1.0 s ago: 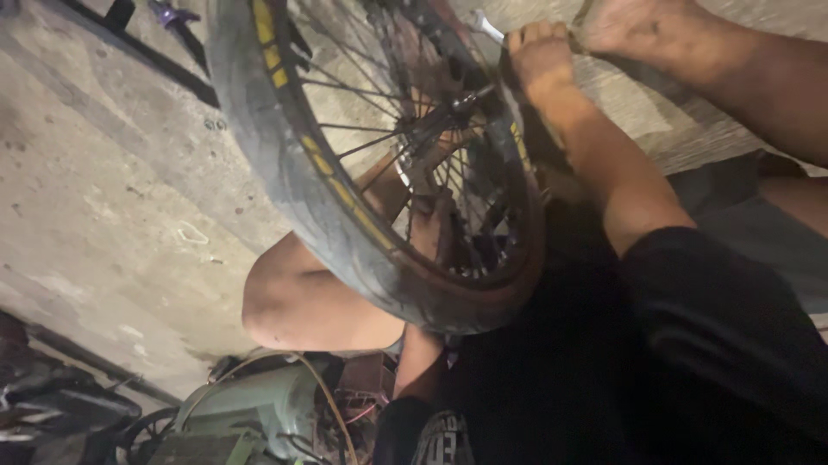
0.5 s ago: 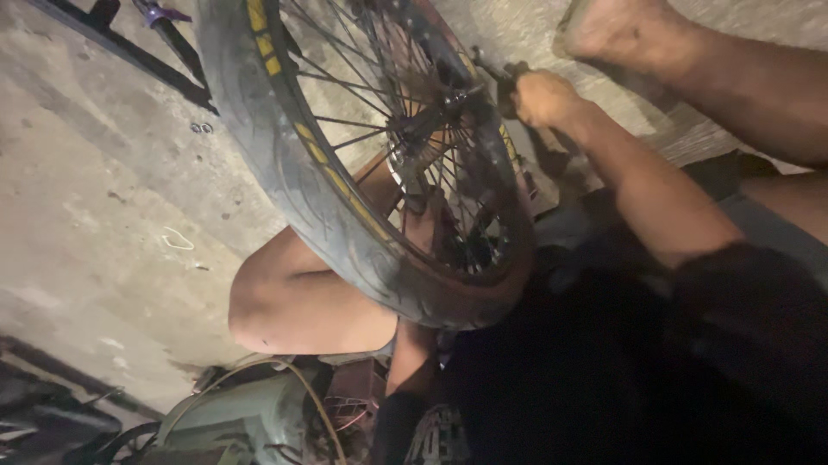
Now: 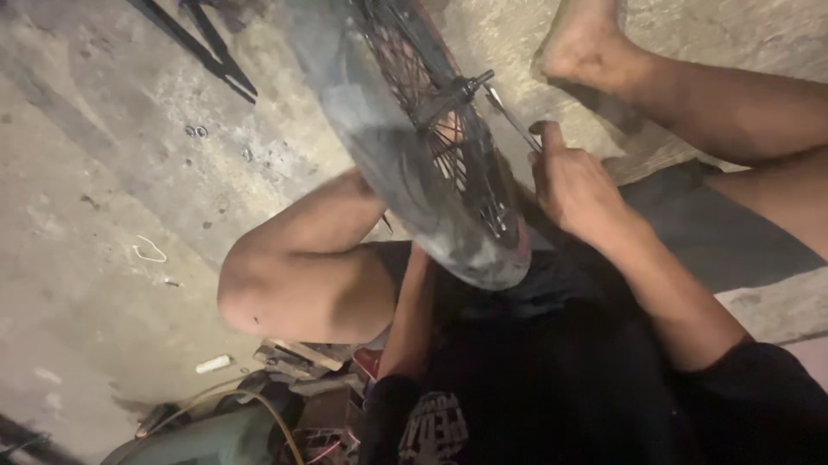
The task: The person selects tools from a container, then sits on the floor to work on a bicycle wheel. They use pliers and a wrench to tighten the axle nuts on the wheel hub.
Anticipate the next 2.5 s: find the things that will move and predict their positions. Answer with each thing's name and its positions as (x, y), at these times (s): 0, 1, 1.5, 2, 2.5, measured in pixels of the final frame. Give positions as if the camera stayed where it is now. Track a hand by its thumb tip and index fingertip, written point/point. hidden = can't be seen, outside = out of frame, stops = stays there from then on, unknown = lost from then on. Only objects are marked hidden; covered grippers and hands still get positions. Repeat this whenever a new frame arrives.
bicycle wheel with gray tire: (411, 129) (424, 99) (464, 86) (490, 107) (393, 150)
silver wrench: (516, 123) (501, 87) (531, 89) (506, 82) (488, 77)
metal locking pliers: hidden hidden (445, 144) (454, 158) (398, 208)
left hand: (447, 195)/(448, 185) (444, 173)/(446, 156) (479, 162)/(474, 162) (482, 175)/(472, 165) (449, 238)/(445, 231)
right hand: (535, 163)/(544, 135) (522, 111)/(526, 104) (541, 126)/(545, 129) (542, 162)/(535, 157) (494, 104)/(507, 91)

